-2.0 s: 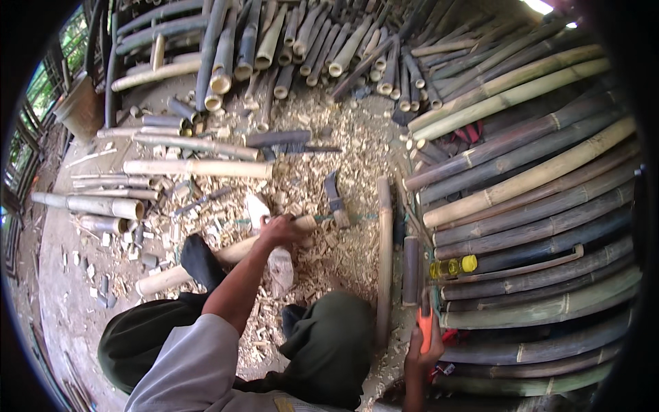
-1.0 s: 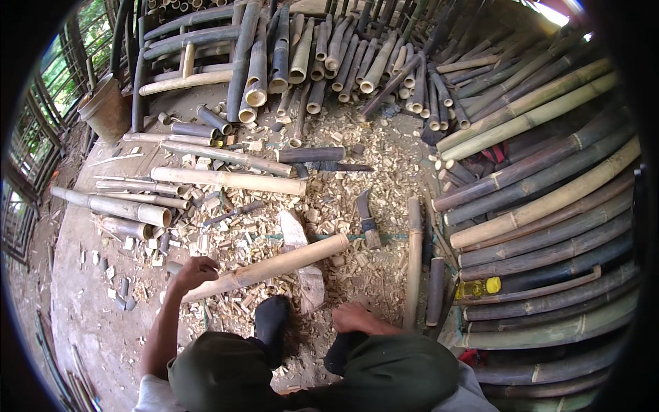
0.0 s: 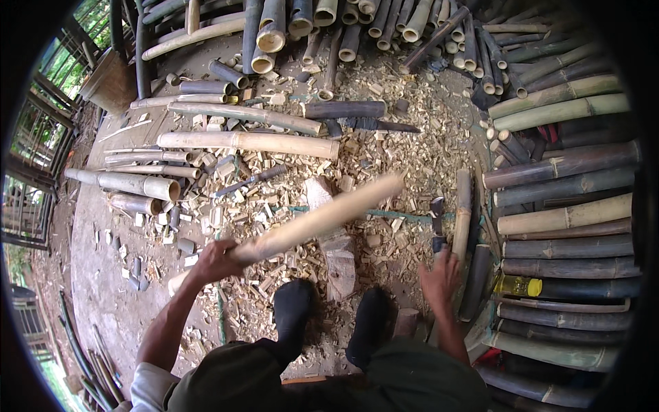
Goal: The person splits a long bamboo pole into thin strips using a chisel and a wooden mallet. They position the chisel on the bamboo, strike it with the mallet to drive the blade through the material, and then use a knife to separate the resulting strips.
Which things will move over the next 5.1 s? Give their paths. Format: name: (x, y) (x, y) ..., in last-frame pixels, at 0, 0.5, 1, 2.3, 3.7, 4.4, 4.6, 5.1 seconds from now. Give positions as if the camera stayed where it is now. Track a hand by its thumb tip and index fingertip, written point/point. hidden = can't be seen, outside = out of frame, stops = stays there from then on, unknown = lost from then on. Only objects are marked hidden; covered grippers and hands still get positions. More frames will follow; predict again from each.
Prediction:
pale bamboo pole: (288, 235) (359, 196) (360, 225) (361, 238) (363, 231) stops
flat wooden support block: (335, 239) (351, 220) (351, 226) (360, 228) stops
metal chisel: (250, 181) (250, 181) (250, 181) (257, 158) (374, 164) (398, 198) (401, 198) (406, 200)
thick wooden mallet: (406, 328) (406, 328) (406, 328) hidden (451, 298) (456, 270) (453, 276) (454, 279)
left hand: (242, 272)/(238, 250) (354, 260)/(353, 237) (361, 267)/(350, 256) (265, 158)/(262, 151) (399, 167)/(392, 169) (427, 202)/(419, 208) (429, 202)/(423, 208) (434, 205)/(425, 211)
right hand: (426, 260)/(449, 247) (391, 255)/(393, 216) (388, 251)/(384, 217) (352, 282)/(365, 277) (439, 327)/(451, 315) (441, 305)/(438, 287) (435, 311)/(435, 292) (435, 313)/(439, 295)

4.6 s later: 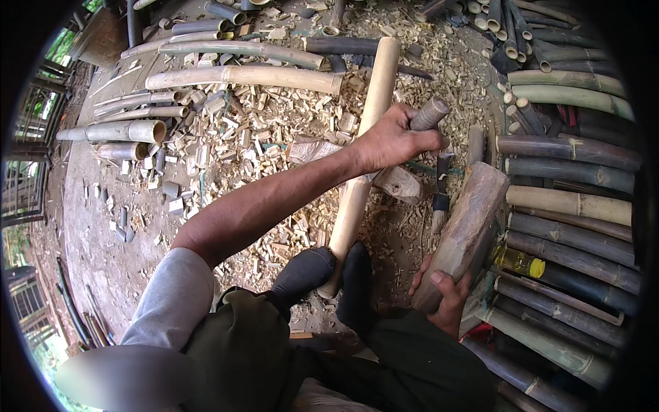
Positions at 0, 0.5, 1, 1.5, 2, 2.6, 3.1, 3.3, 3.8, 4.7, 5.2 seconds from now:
metal chisel: (410, 135) (415, 138) (408, 136) (406, 140) (382, 136) (378, 138) (369, 131) (382, 137) (359, 134) (378, 134) (420, 133)
thick wooden mallet: (462, 236) (462, 240) (460, 237) (458, 240) (436, 97) (466, 94) (442, 84) hidden (579, 40) (529, 80) (499, 196)
left hand: (441, 145)/(433, 152) (447, 150)/(435, 155) (441, 146)/(428, 155) (436, 151)/(426, 155) (410, 137)/(400, 136) (409, 143)/(404, 143) (396, 143)/(401, 140) (403, 143)/(406, 140) (387, 122)/(383, 128) (392, 132)/(384, 136) (459, 142)/(445, 144)
right hand: (438, 274)/(438, 252) (436, 277)/(442, 256) (434, 277)/(442, 255) (433, 278)/(441, 255) (478, 179)/(480, 117) (493, 172)/(499, 109) (485, 179)/(489, 112) (564, 103)/(578, 62) (545, 121)/(562, 81) (504, 153)/(526, 104) (479, 221)/(475, 209)

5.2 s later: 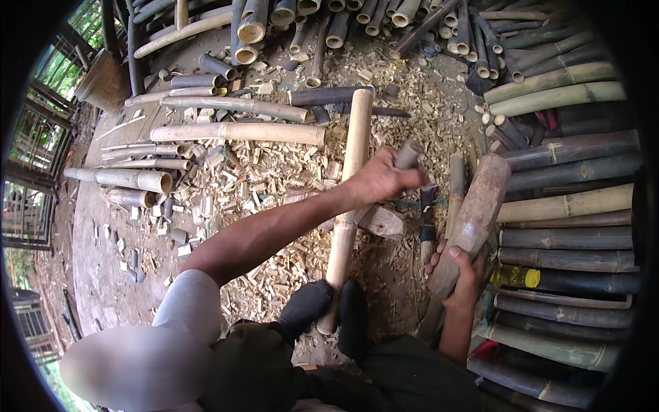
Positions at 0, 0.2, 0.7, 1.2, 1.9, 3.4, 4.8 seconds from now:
metal chisel: (390, 177) (402, 193) (404, 196) (388, 186) (390, 188) (400, 229) (392, 226)
thick wooden mallet: (473, 221) (472, 226) (472, 225) (455, 143) (605, 142) (490, 215) (448, 200)
left hand: (427, 180)/(416, 183) (431, 205)/(422, 204) (424, 207)/(416, 208) (405, 199)/(404, 195) (411, 201)/(410, 194) (422, 241)/(417, 245) (410, 228)/(406, 232)
right hand: (456, 247)/(453, 237) (454, 254)/(453, 238) (459, 255)/(461, 236) (482, 200)/(495, 152) (578, 153)/(574, 142) (468, 256)/(482, 225) (455, 252)/(471, 207)

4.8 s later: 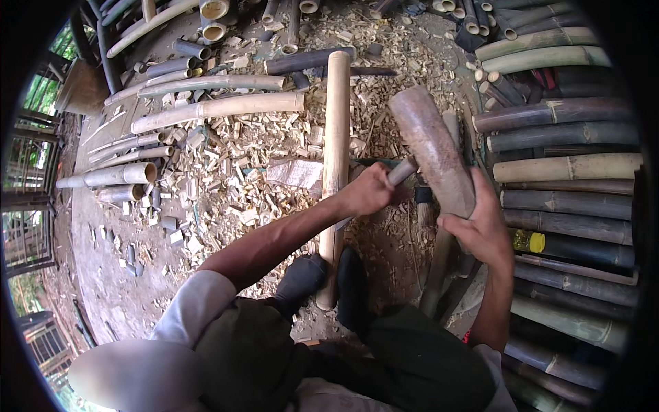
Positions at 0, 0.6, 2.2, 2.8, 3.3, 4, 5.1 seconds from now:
metal chisel: (380, 188) (376, 249) (317, 175) (278, 197) (285, 201) (317, 199) (287, 217)
thick wooden mallet: (437, 157) (477, 175) (309, 116) (357, 117) (348, 132) (372, 16) (336, 129)
left hand: (399, 190)/(395, 194) (392, 259)/(394, 249) (337, 147)/(337, 166) (279, 168)/(276, 182) (298, 173)/(296, 191) (342, 179)/(344, 198) (287, 186)/(286, 203)
right hand: (448, 213)/(463, 163) (461, 219)/(473, 188) (372, 157)/(361, 82) (394, 187)/(400, 114) (392, 195)/(391, 124) (372, 155)/(361, 44) (380, 198)/(374, 122)

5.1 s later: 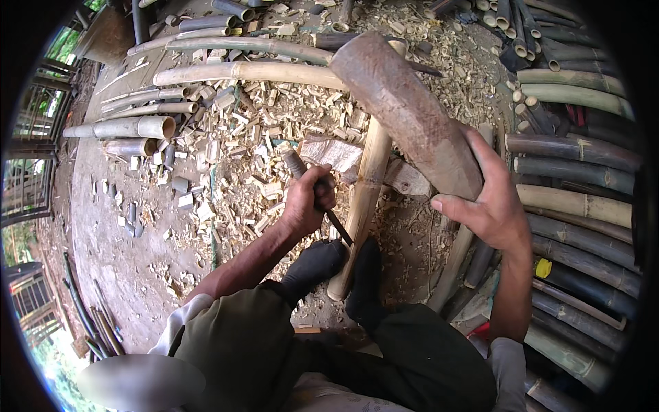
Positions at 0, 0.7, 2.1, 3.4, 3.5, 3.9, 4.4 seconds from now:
metal chisel: (318, 198) (354, 211) (315, 216) (354, 234) (349, 228) (320, 219) (321, 216)
thick wooden mallet: (409, 118) (430, 82) (464, 188) (391, 198) (409, 195) (412, 244) (404, 255)
thin bamboo strip: hidden hidden hidden hidden hidden (355, 255) (355, 242)
left hand: (324, 165)/(320, 182) (385, 200)/(382, 205) (316, 186)/(320, 203) (383, 226)/(377, 234) (374, 217)/(368, 230) (335, 196)/(335, 212) (335, 195)/(334, 210)
right hand: (440, 197)/(446, 121) (458, 191)/(461, 107) (456, 250)/(473, 199) (435, 258)/(443, 191) (433, 258)/(448, 192) (410, 284)/(433, 253) (336, 285)/(350, 292)

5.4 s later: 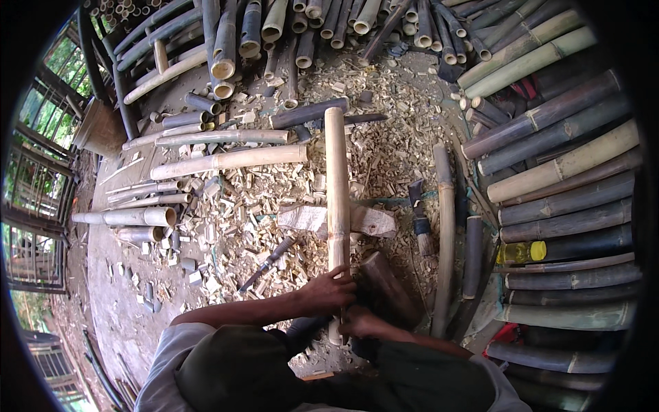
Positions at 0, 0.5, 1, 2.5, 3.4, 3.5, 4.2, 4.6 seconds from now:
thin bamboo strip: (343, 268) (343, 267) (341, 257) (338, 255) (359, 202) (358, 199) (154, 158) (147, 163)
left hand: (335, 312)/(348, 297) (341, 319)/(347, 305) (345, 322)/(359, 304) (344, 245)/(340, 248) (356, 258)/(360, 249) (359, 279)/(361, 258) (177, 155)/(182, 159) (283, 259)/(274, 252)
right hand: (338, 331)/(344, 325) (339, 343)/(337, 333) (335, 340)/(342, 339) (335, 222)/(338, 228) (345, 180)/(347, 190) (369, 150)/(365, 157) (385, 238)/(377, 230) (372, 275)/(374, 271)

